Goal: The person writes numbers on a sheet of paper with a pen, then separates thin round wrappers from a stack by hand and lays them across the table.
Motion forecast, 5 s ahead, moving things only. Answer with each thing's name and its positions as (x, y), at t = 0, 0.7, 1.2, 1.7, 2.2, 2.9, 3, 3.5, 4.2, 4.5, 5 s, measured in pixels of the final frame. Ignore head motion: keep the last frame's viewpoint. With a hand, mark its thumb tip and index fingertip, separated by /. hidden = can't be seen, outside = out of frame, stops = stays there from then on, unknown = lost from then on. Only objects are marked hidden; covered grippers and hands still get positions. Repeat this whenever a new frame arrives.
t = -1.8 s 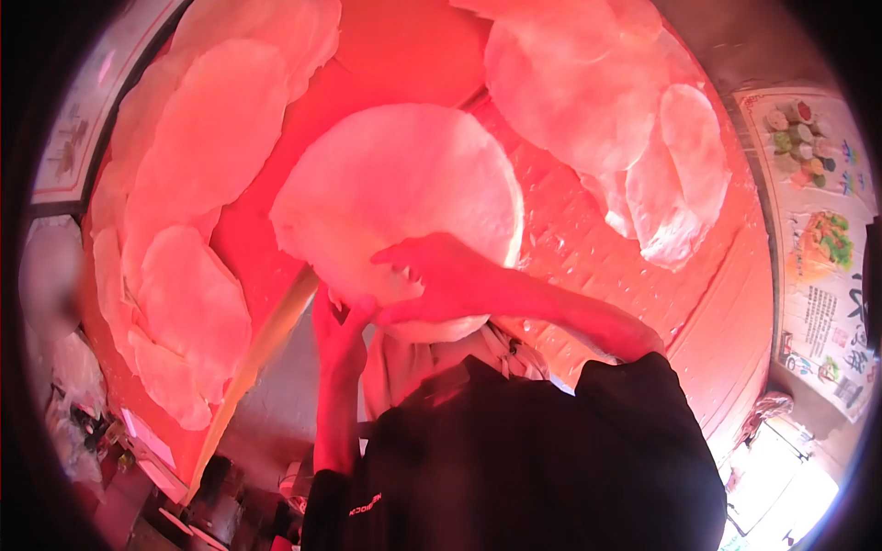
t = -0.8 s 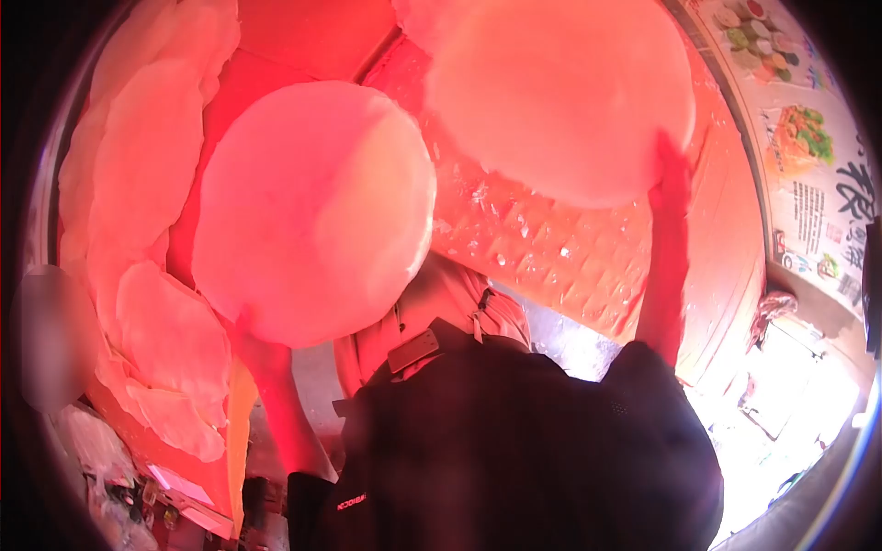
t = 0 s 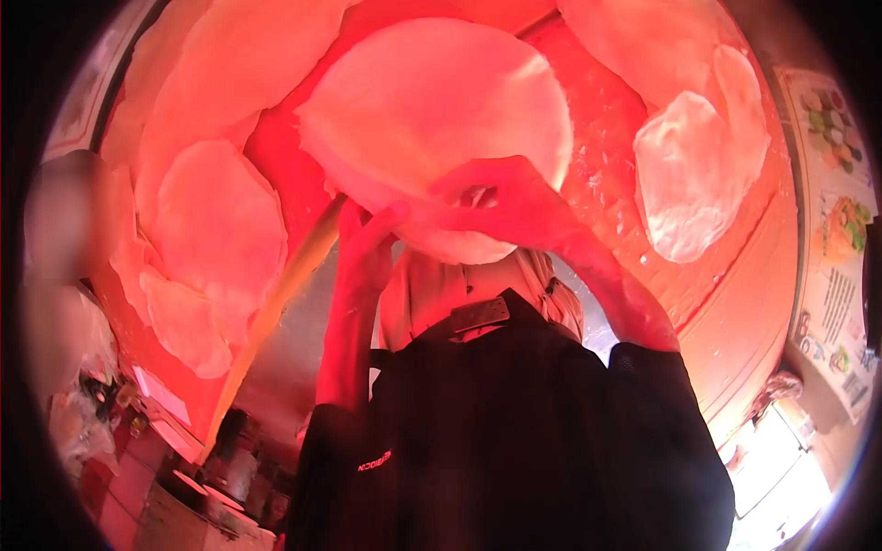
stack of thin round wrappers: (438, 131) (435, 141) (437, 143) (436, 126) (426, 134) (433, 136) (433, 136) (425, 124) (428, 142) (428, 137) (423, 121)
thin round wrapper: (438, 127) (440, 121) (634, 55) (628, 79) stops
thin round wrapper: hidden hidden hidden (436, 126) (433, 128) outside outside outside outside hidden hidden
thin round wrapper: hidden hidden hidden hidden hidden hidden hidden (426, 123) (619, 34) outside outside
left hand: (395, 203)/(389, 172) (373, 229)/(375, 213) (378, 234)/(381, 213) (390, 205)/(384, 172) (394, 201)/(381, 176) unknown
right hand: (449, 219)/(441, 187) (445, 153)/(451, 146) (745, 81)/(739, 75) (461, 197)/(446, 158) (447, 164)/(441, 153) unknown

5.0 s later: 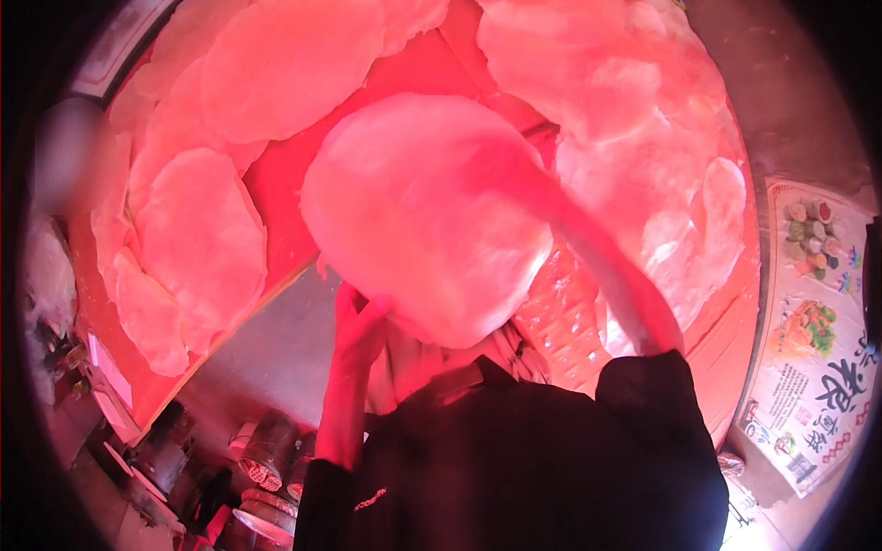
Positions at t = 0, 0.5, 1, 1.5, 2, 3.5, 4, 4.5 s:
stack of thin round wrappers: (427, 214) (418, 223) (420, 226) (407, 239) (398, 243) (390, 244) (402, 244) (412, 240)
thin round wrapper: hidden hidden hidden hidden hidden (388, 243) (403, 233) (555, 130)
left hand: (382, 300)/(377, 254) (378, 288)/(372, 252) (368, 309)/(355, 273) (339, 315)/(337, 283) (357, 304)/(356, 269) (358, 303)/(356, 278) (344, 314)/(333, 281) (344, 315)/(342, 287)
right hand: (486, 151)/(473, 145) (425, 255)/(419, 227) (444, 245)/(439, 228) outside (410, 282)/(402, 255) (384, 308)/(378, 290) (402, 264)/(410, 258) (752, 86)/(736, 73)

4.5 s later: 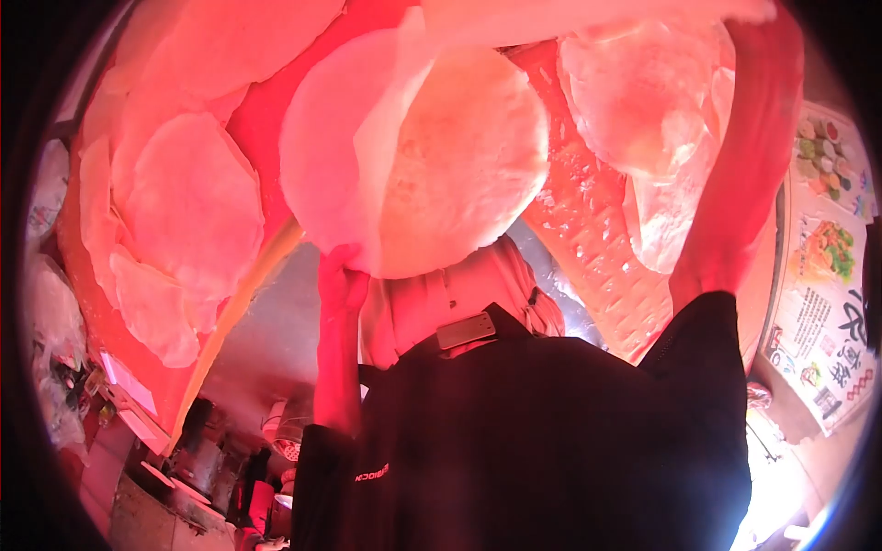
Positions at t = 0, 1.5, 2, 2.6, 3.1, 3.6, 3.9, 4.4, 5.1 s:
stack of thin round wrappers: (413, 154) (382, 168) (362, 161) (366, 163) (367, 164) (370, 161) (368, 161) (361, 164) (331, 173)
thin round wrapper: (551, 17) (703, 95) (625, 157) (625, 157) (649, 178) (621, 182) (631, 190) (601, 206) (561, 250)
left hand: (350, 246)/(344, 219) (302, 241)/(291, 209) (287, 253)/(288, 222) (312, 258)/(307, 228) (304, 256)/(305, 224) (299, 255)/(301, 224) (299, 251)/(300, 219) (317, 236)/(310, 199) (309, 238)/(306, 211)

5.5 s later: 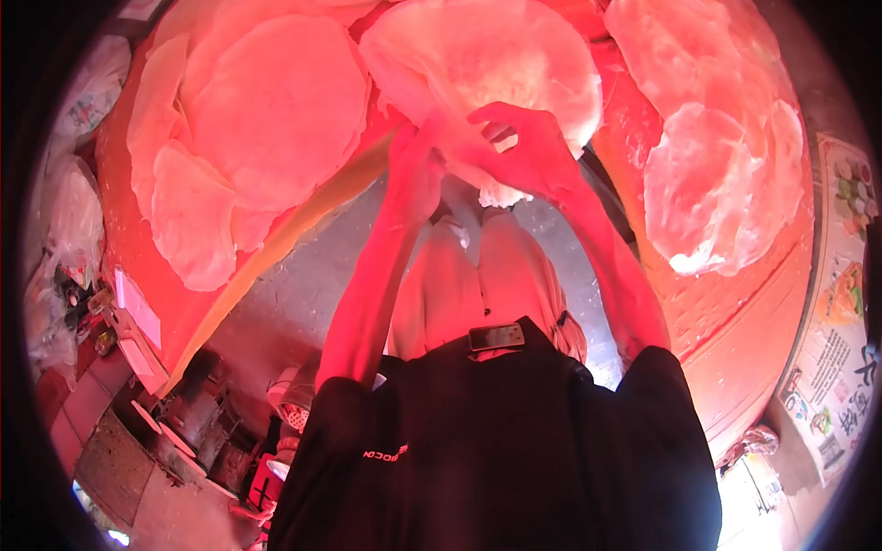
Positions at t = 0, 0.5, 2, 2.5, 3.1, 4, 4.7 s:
stack of thin round wrappers: (482, 80) (482, 91) (345, 100) (314, 100) (348, 108) (342, 117) (298, 122)
thin round wrapper: (475, 77) (485, 78) (663, 52) (664, 75) stops
thin round wrapper: hidden hidden hidden (366, 81) outside hidden hidden
left hand: (430, 116)/(440, 107) (424, 140)/(418, 114) (284, 184)/(288, 160) (290, 161)/(295, 144) (308, 202)/(296, 186) (302, 215)/(295, 194) (290, 187)/(288, 165)
right hand: (472, 147)/(475, 126) (503, 102)/(510, 90) (752, 121)/(753, 125) (333, 154)/(337, 137) outside outside (318, 169)/(318, 155)

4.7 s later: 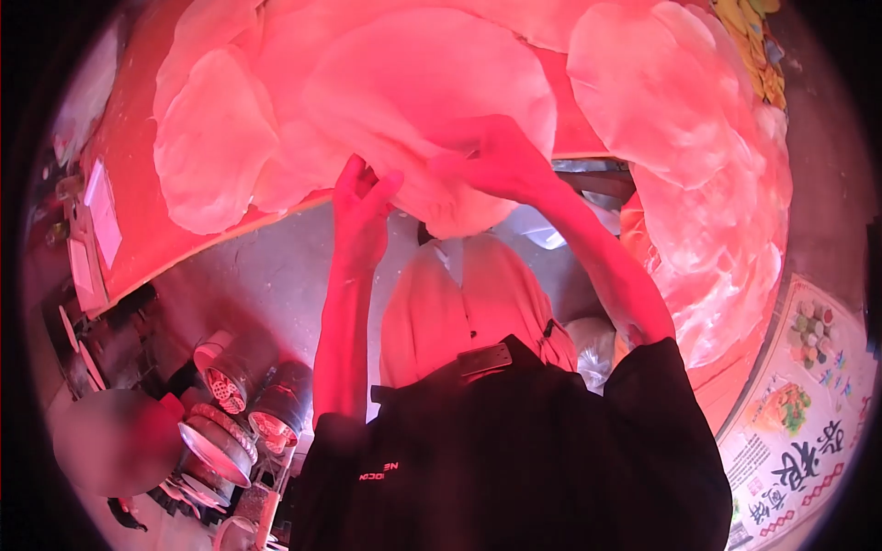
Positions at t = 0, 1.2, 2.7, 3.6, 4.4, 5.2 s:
stack of thin round wrappers: (431, 110) (422, 129) hidden (427, 121) (436, 101) (436, 101)
thin round wrapper: (650, 90) (650, 90) (650, 90) (650, 90) (588, 55) (569, 74)
thin round wrapper: (431, 105) (677, 13) hidden outside hidden hidden
thin round wrapper: hidden hidden hidden hidden (623, 41) (696, 19)
left hand: (396, 170)/(391, 144) (346, 198)/(341, 181) unknown

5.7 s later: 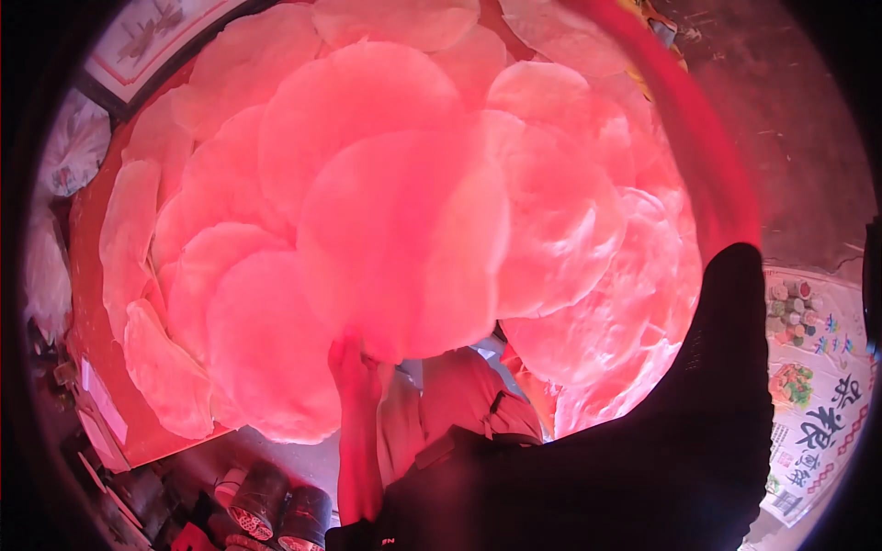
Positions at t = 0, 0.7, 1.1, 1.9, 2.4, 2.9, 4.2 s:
stack of thin round wrappers: (283, 344) (283, 344) (289, 360) (274, 374) (251, 496) outside (182, 360)
thin round wrapper: hidden hidden hidden (267, 386) (228, 424) (114, 453) hidden

